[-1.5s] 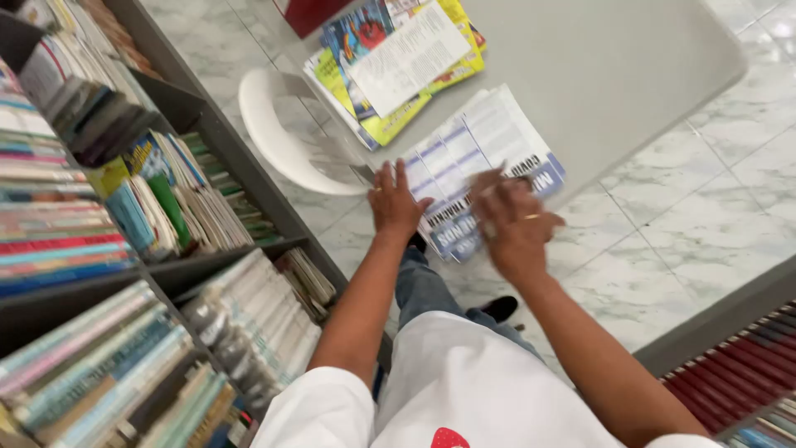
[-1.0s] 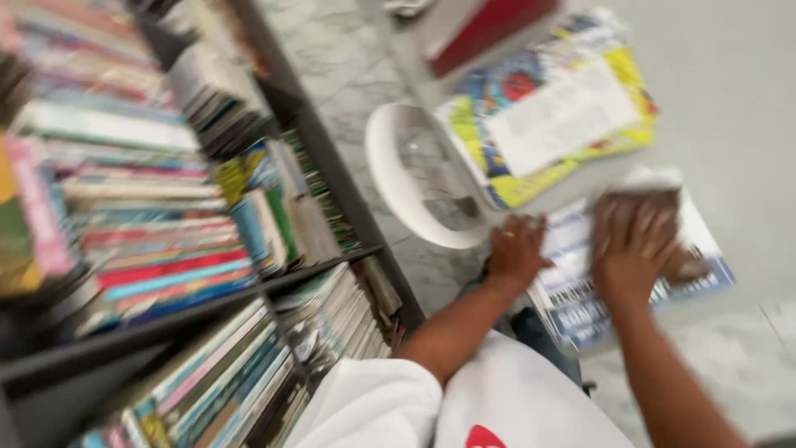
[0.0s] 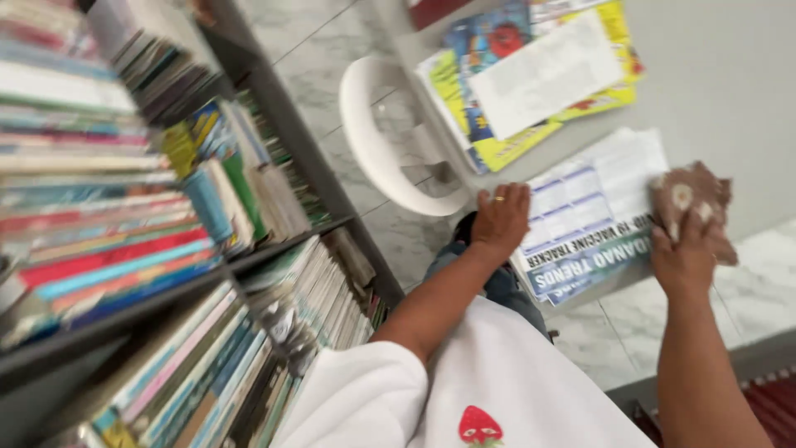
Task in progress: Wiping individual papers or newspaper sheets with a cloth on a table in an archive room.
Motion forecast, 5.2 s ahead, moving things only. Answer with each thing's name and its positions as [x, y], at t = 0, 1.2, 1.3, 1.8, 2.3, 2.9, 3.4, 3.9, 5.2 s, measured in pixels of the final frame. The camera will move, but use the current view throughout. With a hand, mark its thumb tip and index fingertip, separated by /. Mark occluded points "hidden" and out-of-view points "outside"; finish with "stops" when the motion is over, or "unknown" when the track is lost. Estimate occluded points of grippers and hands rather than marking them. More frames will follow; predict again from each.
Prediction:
brown floral cloth: [692, 208] [779, 186] [779, 186] [785, 199] [585, 263] [748, 212] [740, 228] [762, 238] [595, 241]
Mindanao Trends newsletter: [595, 218] [656, 235] [652, 236] [665, 253] [677, 251] [677, 251] [651, 250] [647, 269] outside
left hand: [525, 223]/[525, 185] [553, 225]/[552, 227] [567, 231]/[567, 231] [548, 242]/[546, 239] [537, 253]/[547, 239] [526, 252]/[520, 212] [575, 274]/[586, 265] [536, 266]/[548, 245] [520, 261]/[529, 228]
right hand: [658, 231]/[692, 208] [661, 276]/[673, 274] [640, 282]/[648, 280] [737, 231]/[791, 200] [554, 280]/[567, 251] [718, 244]/[777, 244] [613, 283]/[657, 269] [718, 274]/[768, 253] [585, 272]/[591, 249]

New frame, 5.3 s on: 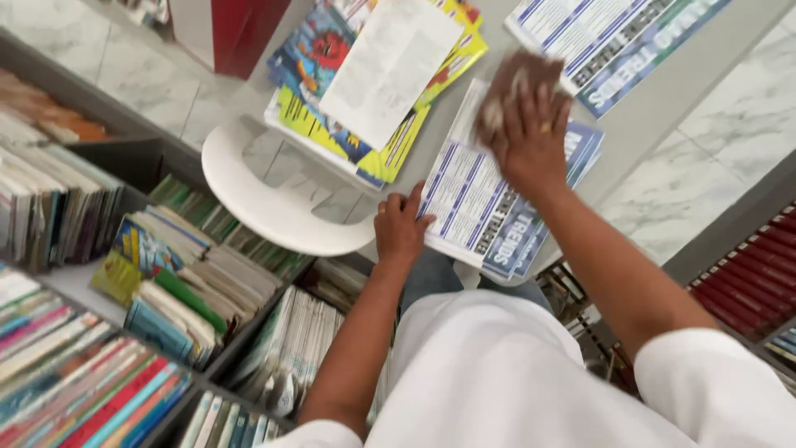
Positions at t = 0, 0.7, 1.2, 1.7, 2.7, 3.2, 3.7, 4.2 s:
brown floral cloth: [520, 97] [459, 158] [568, 186] [586, 175] [514, 196] [554, 111] [553, 131] [607, 161]
Mindanao Trends newsletter: [510, 180] [510, 180] [499, 170] [506, 164] [620, 11] stops
Mindanao Trends newsletter: hidden hidden hidden hidden [527, 175] [527, 175] [527, 175] [544, 156]
left hand: [435, 219]/[422, 183] [433, 223]/[418, 186] [411, 190]/[408, 182] [428, 191]/[426, 192] [505, 84]/[495, 44] [445, 214]/[432, 177] [438, 205]/[424, 173] [432, 187]/[436, 173]
right hand: [496, 130]/[503, 95] [452, 194]/[447, 167] [574, 215]/[573, 190] [589, 205]/[592, 178] [480, 229]/[503, 204] [523, 129]/[540, 94] [523, 157]/[532, 120] [602, 186]/[598, 163]

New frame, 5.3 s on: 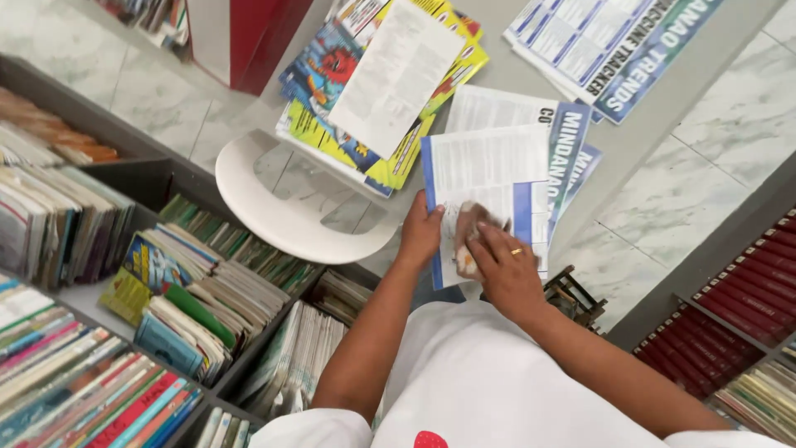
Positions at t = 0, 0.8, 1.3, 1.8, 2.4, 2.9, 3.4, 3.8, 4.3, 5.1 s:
brown floral cloth: [476, 239] [531, 227] [550, 221] [543, 214] [552, 133] [509, 237] [493, 251] [485, 187] [580, 171] [608, 165]
Mindanao Trends newsletter: [488, 202] [495, 213] [607, 55] [629, 61] stops
Mindanao Trends newsletter: [516, 118] [516, 118] [516, 118] [516, 118] [501, 176] [508, 204] [508, 204] [508, 204] [507, 199] [518, 205]
left hand: [442, 206]/[438, 190] [445, 216]/[451, 200] [663, 38]/[701, 0] [513, 135]/[486, 106] [454, 209]/[443, 183] [458, 251]/[442, 223] [448, 247]/[442, 220] [445, 244]/[441, 232] [454, 257]/[443, 241] [482, 251]/[487, 250]
right hand: [479, 266]/[467, 241] [527, 251]/[521, 222] [522, 253]/[522, 221] [506, 256]/[518, 215] [517, 160]/[525, 127] [492, 269]/[487, 241] [486, 286]/[471, 262] [457, 218]/[455, 192] [538, 204]/[552, 173] [628, 176]/[631, 161]

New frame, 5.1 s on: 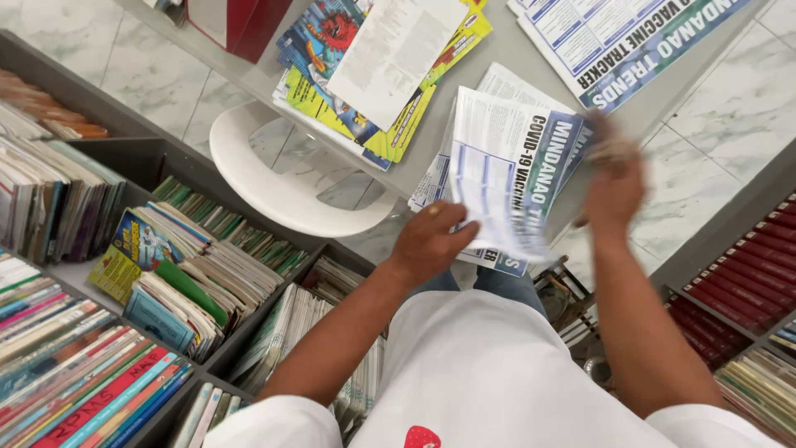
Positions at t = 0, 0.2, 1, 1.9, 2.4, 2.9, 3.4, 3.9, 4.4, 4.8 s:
brown floral cloth: [606, 143] [596, 135] [557, 103] [681, 228] [714, 213] [791, 188] [504, 170] [488, 204] [483, 201] [570, 122]
Mindanao Trends newsletter: [512, 172] [536, 184] [515, 159] [699, 127] [651, 215] [682, 22] [666, 11] stops
Mindanao Trends newsletter: hidden [497, 235] [497, 235] [497, 235] [497, 235] [497, 235] [497, 235] [497, 235] [517, 133] [548, 139]
left hand: [471, 226]/[476, 225] [502, 201]/[512, 184] [441, 220]/[445, 216] [480, 135]/[454, 74] [531, 156]/[550, 135] [576, 67]/[569, 47] [437, 216]/[422, 200] [429, 203]/[423, 193] [420, 198]/[414, 197] [462, 223]/[467, 197]
right hand: [625, 155]/[630, 139] [745, 203]/[758, 212] [529, 127]/[534, 95] [723, 151]/[732, 144] [681, 194]/[665, 175] outside [483, 209]/[487, 169] [484, 220]/[477, 197] [470, 223]/[455, 194] [536, 154]/[545, 108]

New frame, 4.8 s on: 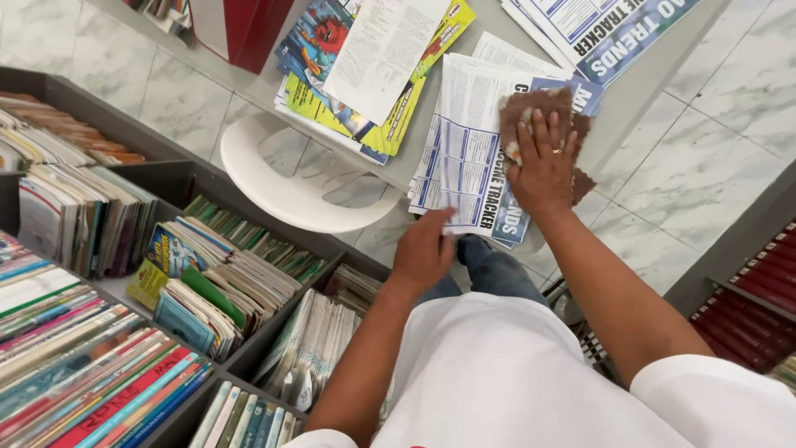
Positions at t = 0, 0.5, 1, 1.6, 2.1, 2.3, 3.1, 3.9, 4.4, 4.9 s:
brown floral cloth: [544, 134] [641, 124] [626, 136] [521, 116] [560, 112] [503, 154] [714, 148] [642, 69] [585, 91] [559, 152]
Mindanao Trends newsletter: [491, 147] [510, 158] [507, 135] [497, 154] [484, 154] [489, 148] [672, 61] [627, 2] stops
left hand: [444, 234]/[447, 209] [455, 194]/[460, 184] [431, 210]/[434, 213] [444, 227]/[445, 234] [439, 230]/[445, 230] [438, 229]/[444, 221] [572, 68]/[605, 43] [476, 167]/[448, 134] [465, 160]/[445, 124] [446, 148]/[445, 127]
right hand: [516, 166]/[518, 123] [643, 117]/[645, 90] [636, 156]/[625, 143] [495, 135]/[504, 100] [527, 131]/[538, 95] [498, 165]/[486, 148] outside/[768, 25] [622, 79]/[648, 46] [543, 94]/[558, 59] [527, 163]/[540, 129]

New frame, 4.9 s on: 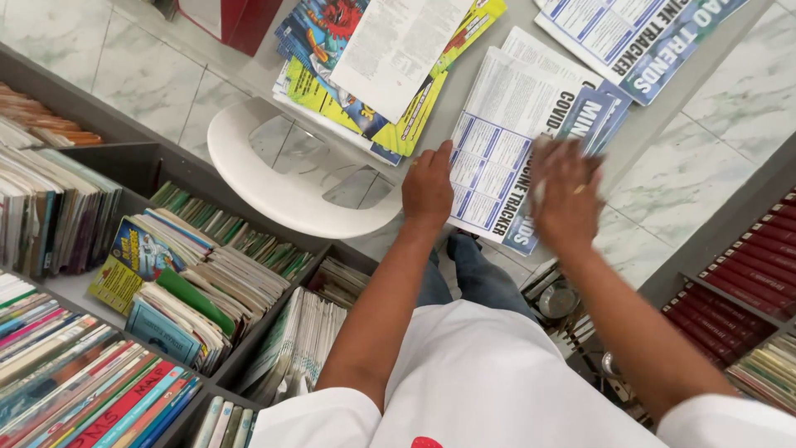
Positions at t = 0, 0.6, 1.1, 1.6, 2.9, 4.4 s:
brown floral cloth: [562, 174] [496, 211] [577, 194] [574, 136] [509, 140] [710, 111]
Mindanao Trends newsletter: [522, 152] [522, 152] [539, 133] [543, 102] [532, 122] [693, 37]
left hand: [449, 166]/[448, 145] [443, 159]/[437, 118] [544, 237]/[524, 183] [468, 175]/[473, 168] [470, 181]/[473, 175] outside/[583, 5]
right hand: [529, 183]/[544, 151] [464, 239]/[471, 198] [598, 208]/[581, 185] [559, 153]/[573, 119] [486, 166]/[482, 133] [705, 101]/[749, 74]

